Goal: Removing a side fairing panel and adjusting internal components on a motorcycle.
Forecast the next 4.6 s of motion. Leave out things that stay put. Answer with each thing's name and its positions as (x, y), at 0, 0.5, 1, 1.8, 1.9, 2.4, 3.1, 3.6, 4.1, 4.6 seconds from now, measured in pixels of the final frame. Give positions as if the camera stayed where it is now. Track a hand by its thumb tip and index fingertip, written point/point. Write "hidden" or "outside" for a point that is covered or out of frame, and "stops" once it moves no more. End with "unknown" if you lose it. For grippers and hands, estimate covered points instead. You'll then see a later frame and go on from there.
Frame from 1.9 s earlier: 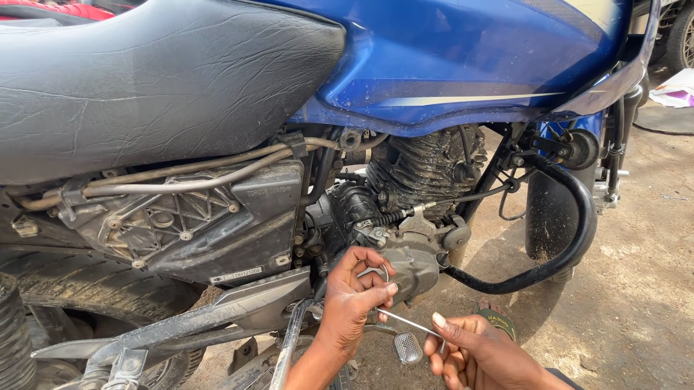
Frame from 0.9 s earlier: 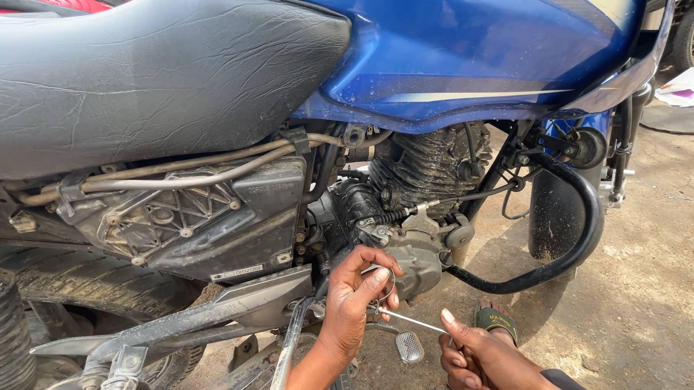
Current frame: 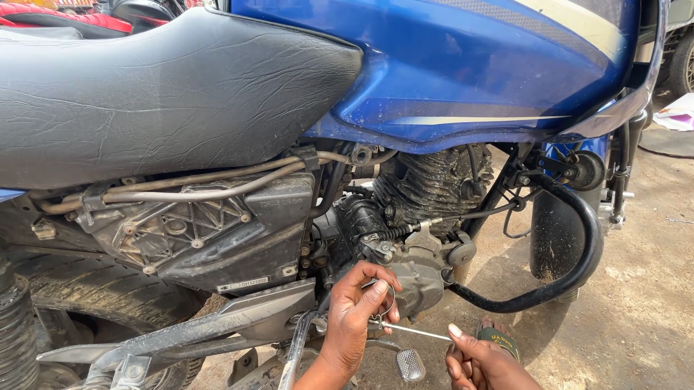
metal hose clamp: (377, 299) (379, 300) (378, 301) (375, 304) (373, 304) (374, 305) (374, 306) (388, 316) (388, 316) (398, 330)
silver Allen key: (421, 333) (422, 333) (417, 339) (415, 346) (416, 345) (415, 348) (412, 357) (424, 371) (421, 356) (419, 370)
left hand: (384, 280)/(389, 285) (385, 281)/(392, 287) (376, 275)/(389, 289) (343, 264)/(381, 287) (341, 264)/(380, 287) (346, 267)/(381, 289) (364, 272)/(383, 291) (378, 278)/(397, 300) (378, 279)/(396, 300) (397, 295)/(411, 315)
right hand: (458, 327)/(462, 366) (454, 329)/(452, 367) (447, 339)/(448, 354) (446, 360)/(445, 373) (441, 361)/(445, 359) (453, 342)/(444, 377) (454, 349)/(435, 366) (447, 357)/(427, 372) (444, 353)/(427, 359) (434, 368)/outside

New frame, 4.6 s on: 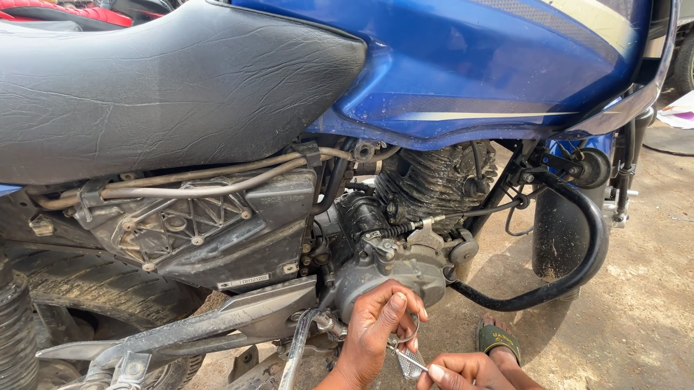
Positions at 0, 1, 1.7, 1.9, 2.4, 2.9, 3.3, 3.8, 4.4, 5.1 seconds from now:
metal hose clamp: (402, 327) (417, 304) (393, 293) stops
silver Allen key: (422, 367) (455, 343) (444, 332) (443, 328) (445, 331) (446, 330) (443, 332) (441, 324) (440, 322) (442, 332)
left hand: (401, 292)/(415, 312) (438, 342)/(429, 280) (416, 320)/(406, 266) (417, 319)/(408, 266) (418, 320)/(408, 266) (418, 320)/(411, 269) (416, 320)/(409, 268) (417, 315)/(407, 263) (416, 317)/(409, 266) (418, 322)/(412, 271)
right hand: (437, 366)/(427, 388) (453, 343)/(457, 344) (465, 348)/(458, 342) (472, 329)/(462, 352) (471, 331)/(467, 338) (486, 313)/(471, 353) (483, 322)/(472, 345) (472, 323)/(465, 341) (471, 323)/(469, 353) (468, 324)/(467, 346)

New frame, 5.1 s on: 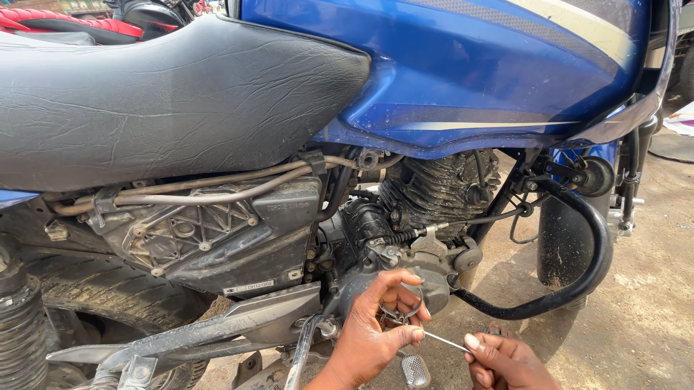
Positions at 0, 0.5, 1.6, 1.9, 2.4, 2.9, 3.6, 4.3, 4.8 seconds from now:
silver Allen key: (447, 341) (447, 338) (447, 337) (450, 332) (451, 333) (448, 327) (450, 332) (448, 341) (445, 334)
right hand: (473, 334)/(473, 356) (490, 322)/(472, 368) (475, 331)/(471, 359) (479, 343)/(477, 333) (492, 334)/(473, 354) (484, 325)/(471, 360) (489, 323)/(479, 369) (492, 327)/(473, 355) (477, 342)/(472, 359)

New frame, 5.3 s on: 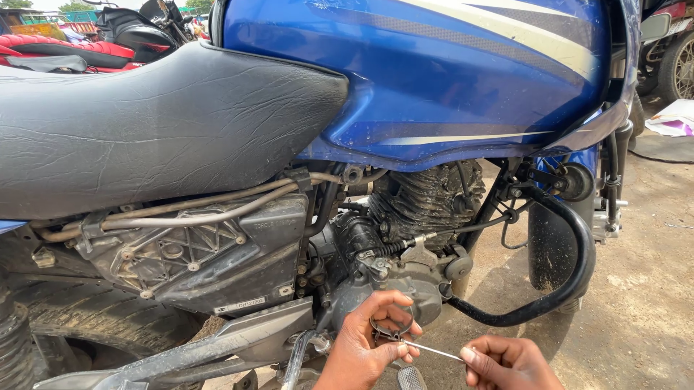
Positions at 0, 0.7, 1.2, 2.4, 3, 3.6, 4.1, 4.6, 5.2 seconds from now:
metal hose clamp: (391, 321) (388, 318) (389, 317) (399, 339) (405, 340) (399, 334) (388, 351) (406, 336) (415, 323)
silver Allen key: (437, 352) (438, 353) (437, 346) (461, 348) (463, 332) (458, 347) (442, 380) (460, 340) (472, 321)
left hand: (406, 345)/(407, 300) (404, 346)/(405, 299) (409, 345)/(406, 294) (419, 336)/(418, 354) (414, 355)/(416, 299) (419, 347)/(421, 320) (406, 326)/(408, 320) (391, 304)/(423, 310) (423, 352)/(411, 291)
right hand: (469, 350)/(470, 364) (475, 354)/(475, 383) (478, 343)/(472, 381) (488, 359)/(492, 341) (487, 343)/(491, 336) (480, 356)/(483, 344) (466, 380)/(471, 368) (489, 347)/(487, 344) (497, 334)/(500, 331)

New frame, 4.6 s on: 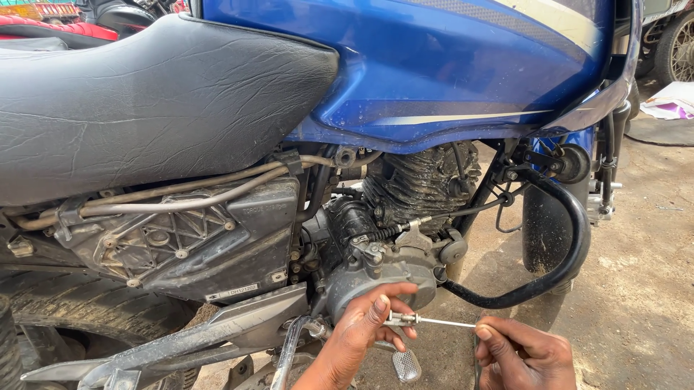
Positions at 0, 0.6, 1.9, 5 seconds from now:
metal hose clamp: (397, 320) (406, 307) (378, 323) (390, 333)
silver Allen key: (451, 323) (463, 303) (429, 358) (434, 367)
left hand: (382, 289)/(414, 294) (414, 335)/(402, 275) (373, 288)/(391, 313) (395, 303)/(383, 326)
right hand: (480, 329)/(478, 325) (488, 316)/(491, 313) (458, 363)/(458, 356) (452, 367)/(449, 376)

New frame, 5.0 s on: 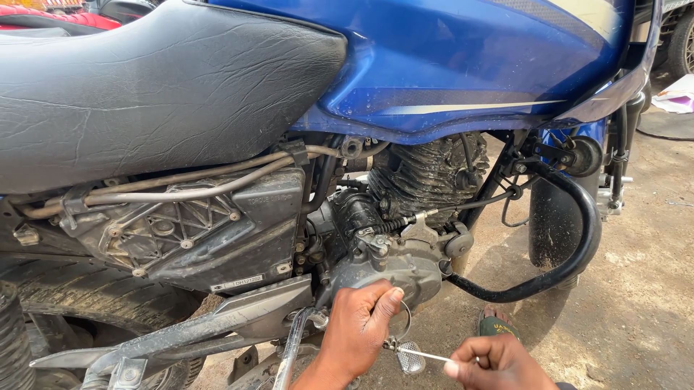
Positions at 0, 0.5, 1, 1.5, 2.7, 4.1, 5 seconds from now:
metal hose clamp: (396, 322) (392, 314) (399, 318) (394, 307) (373, 280) stops
silver Allen key: (438, 358) (437, 344) (440, 339) (431, 322) (422, 303) (420, 303) (416, 301)
left hand: (401, 292)/(389, 315) (394, 282)/(390, 305) (404, 294)/(396, 304) (398, 296)/(394, 299) (364, 251)/(377, 270) stops
right hand: (456, 357)/(453, 367) (479, 321)/(439, 351) (482, 320)/(446, 358) (460, 319)/(445, 351) (437, 311)/(439, 320) (455, 281)/(412, 310) (444, 309)/(424, 296)

